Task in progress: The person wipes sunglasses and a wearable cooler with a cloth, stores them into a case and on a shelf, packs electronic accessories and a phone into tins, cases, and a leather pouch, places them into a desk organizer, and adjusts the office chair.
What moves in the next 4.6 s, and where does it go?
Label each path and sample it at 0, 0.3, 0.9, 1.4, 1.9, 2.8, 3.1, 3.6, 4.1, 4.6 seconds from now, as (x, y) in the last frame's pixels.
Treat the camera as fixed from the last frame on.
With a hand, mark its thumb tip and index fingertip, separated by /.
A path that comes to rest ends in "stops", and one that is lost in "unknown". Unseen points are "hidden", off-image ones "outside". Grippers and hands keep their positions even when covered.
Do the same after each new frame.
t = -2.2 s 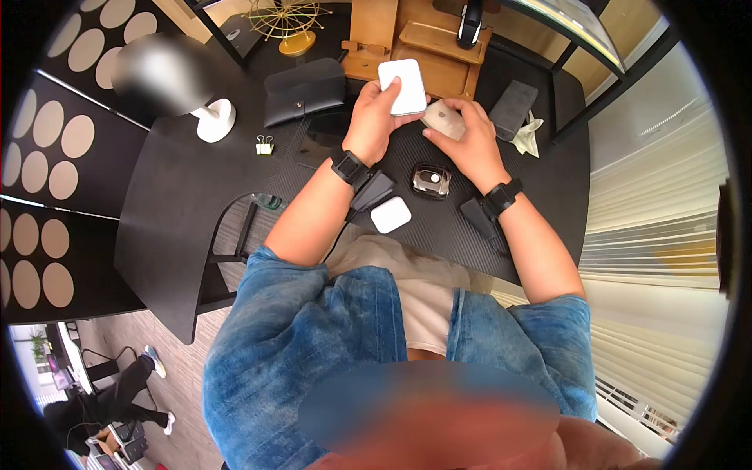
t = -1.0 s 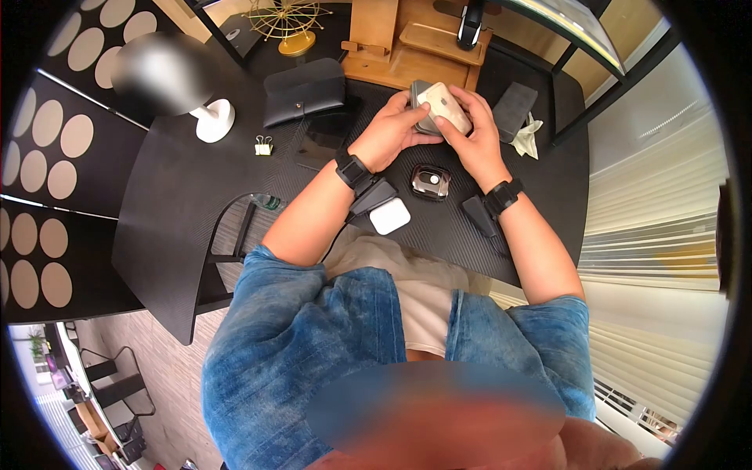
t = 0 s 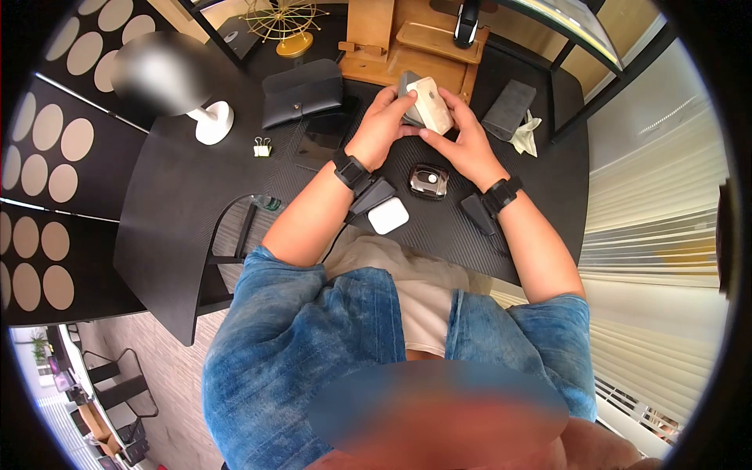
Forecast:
silver metal tin: (410, 99) (421, 98) (423, 100) (423, 99) (418, 98) (421, 100) (423, 98) (417, 93) (410, 98) (428, 111)
white magnetic battery pack: (430, 106) (437, 109) (439, 109) (439, 109) (437, 109) (440, 111) (445, 109) stops
left hand: (413, 95)/(420, 92) (427, 102)/(421, 85) (426, 100)/(421, 85) (427, 101)/(422, 86) (433, 111)/(420, 86) (436, 116)/(427, 86) (423, 103)/(425, 84) (419, 97)/(422, 85) (419, 98)/(418, 90) (424, 100)/(438, 102)
right hand: (424, 132)/(442, 93) (421, 136)/(444, 91) (422, 137)/(446, 92) (424, 136)/(444, 92) (422, 136)/(445, 92) (425, 137)/(448, 93) (427, 136)/(446, 93) (428, 126)/(449, 92) (436, 119)/(451, 91) (444, 115)/(442, 87)

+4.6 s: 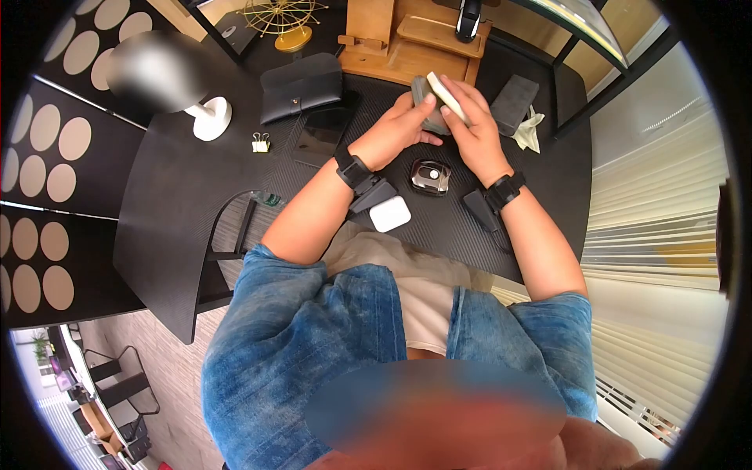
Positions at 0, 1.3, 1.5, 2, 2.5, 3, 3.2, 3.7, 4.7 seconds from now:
white magnetic battery pack: (448, 99) (451, 113) (451, 113) (452, 113) (465, 111) (459, 115) (456, 108) (448, 97) (446, 98)
left hand: (425, 94)/(440, 97) (438, 106)/(444, 90) (438, 106)/(445, 91) (438, 107)/(446, 96) (441, 116)/(444, 99) (441, 114)/(451, 102) (433, 105)/(443, 95) (426, 93)/(435, 84) (416, 86)/(429, 89)
right hand: (447, 110)/(445, 81) (439, 112)/(457, 85) (439, 114)/(459, 84) (440, 113)/(461, 83) (485, 94)/(471, 83) (469, 95)/(459, 88) (453, 100)/(465, 82) (435, 114)/(457, 80) (442, 111)/(454, 82)

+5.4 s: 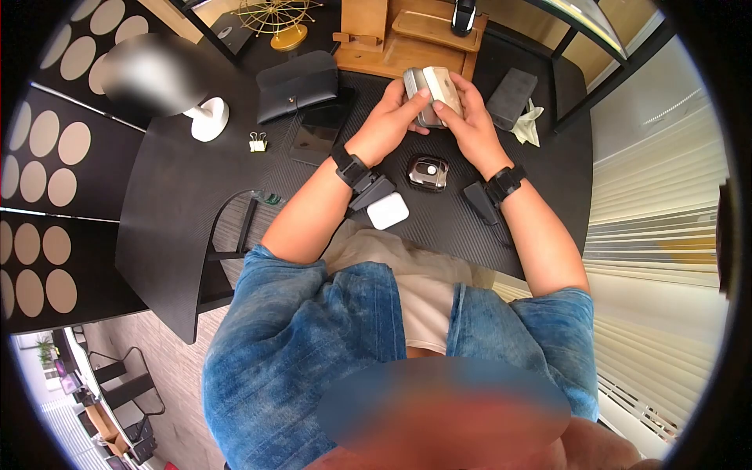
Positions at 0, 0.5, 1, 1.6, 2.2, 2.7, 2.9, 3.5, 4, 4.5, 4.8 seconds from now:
left hand: (424, 90)/(424, 82) (425, 92)/(424, 82) (426, 92)/(423, 82) (426, 92)/(425, 81) (432, 97)/(421, 80) (422, 90)/(427, 81) (417, 86)/(425, 77) (425, 90)/(427, 72) (430, 94)/(416, 63) stops

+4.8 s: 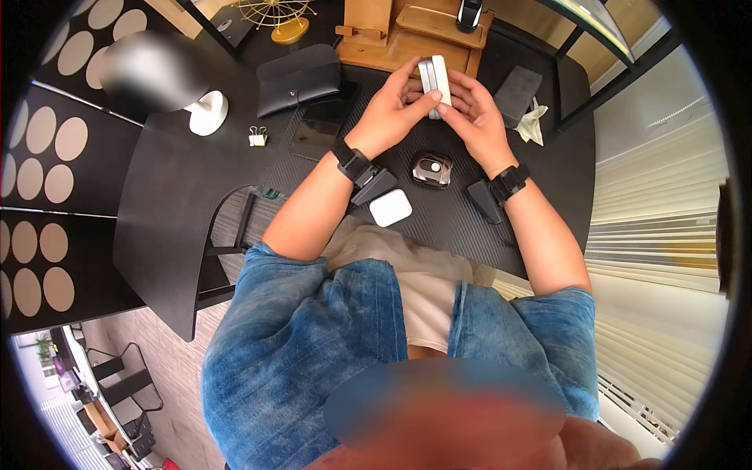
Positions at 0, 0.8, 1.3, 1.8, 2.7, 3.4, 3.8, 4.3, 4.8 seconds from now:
left hand: (437, 96)/(421, 62) (437, 98)/(427, 66) (423, 81)/(428, 75) (435, 90)/(415, 65) (438, 97)/(420, 64) (437, 95)/(419, 64) (436, 94)/(420, 64) (437, 93)/(436, 72) (412, 83)/(426, 81)
right hand: (439, 109)/(449, 73) (437, 112)/(447, 75) (451, 101)/(450, 74) (436, 114)/(444, 74) (436, 111)/(444, 73) (440, 110)/(444, 75) (444, 106)/(444, 76) (460, 90)/(450, 80) (460, 89)/(452, 78)

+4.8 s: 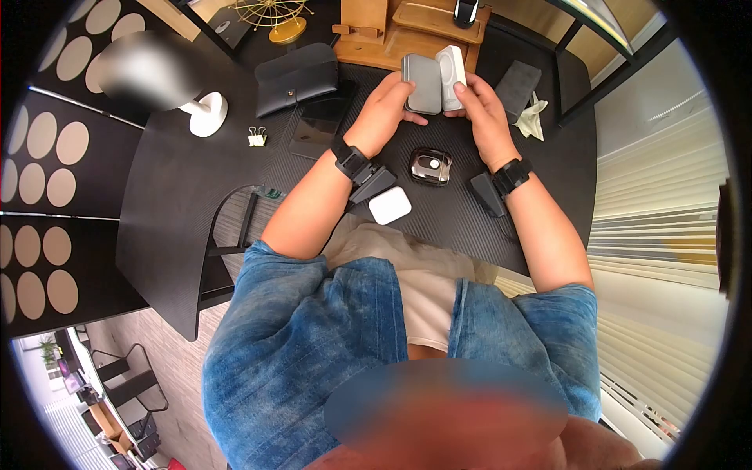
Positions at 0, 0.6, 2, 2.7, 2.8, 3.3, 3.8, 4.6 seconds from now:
silver metal tin: (422, 85) (422, 86) (428, 97) stops
left hand: (408, 80)/(423, 77) (411, 76)/(422, 79) (425, 94)/(421, 74) (428, 97)/(424, 77) (428, 97)/(423, 76) (423, 99)/(420, 80) (426, 100)/(421, 82) (427, 105)/(419, 84)
right hand: (457, 85)/(450, 74) (456, 86)/(452, 72) (461, 83)/(465, 69) (460, 82)/(464, 71) (460, 82)/(464, 71) stops

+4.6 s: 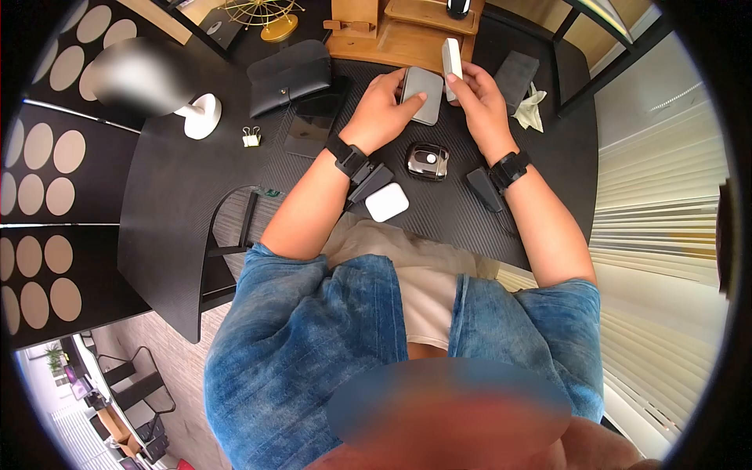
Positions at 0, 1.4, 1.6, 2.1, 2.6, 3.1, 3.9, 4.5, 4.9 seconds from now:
white magnetic battery pack: (452, 68) (446, 67) (446, 66) (445, 67) (445, 66) (440, 67) stops
left hand: (423, 99)/(413, 77) (418, 99)/(410, 77) (418, 100)/(410, 77) (422, 100)/(411, 77) (425, 95)/(419, 72) (424, 89)/(427, 73) (438, 106)/(428, 66) (437, 108)/(425, 68) (436, 104)/(419, 64)
right hand: (449, 78)/(454, 65) (443, 82)/(449, 68) stops

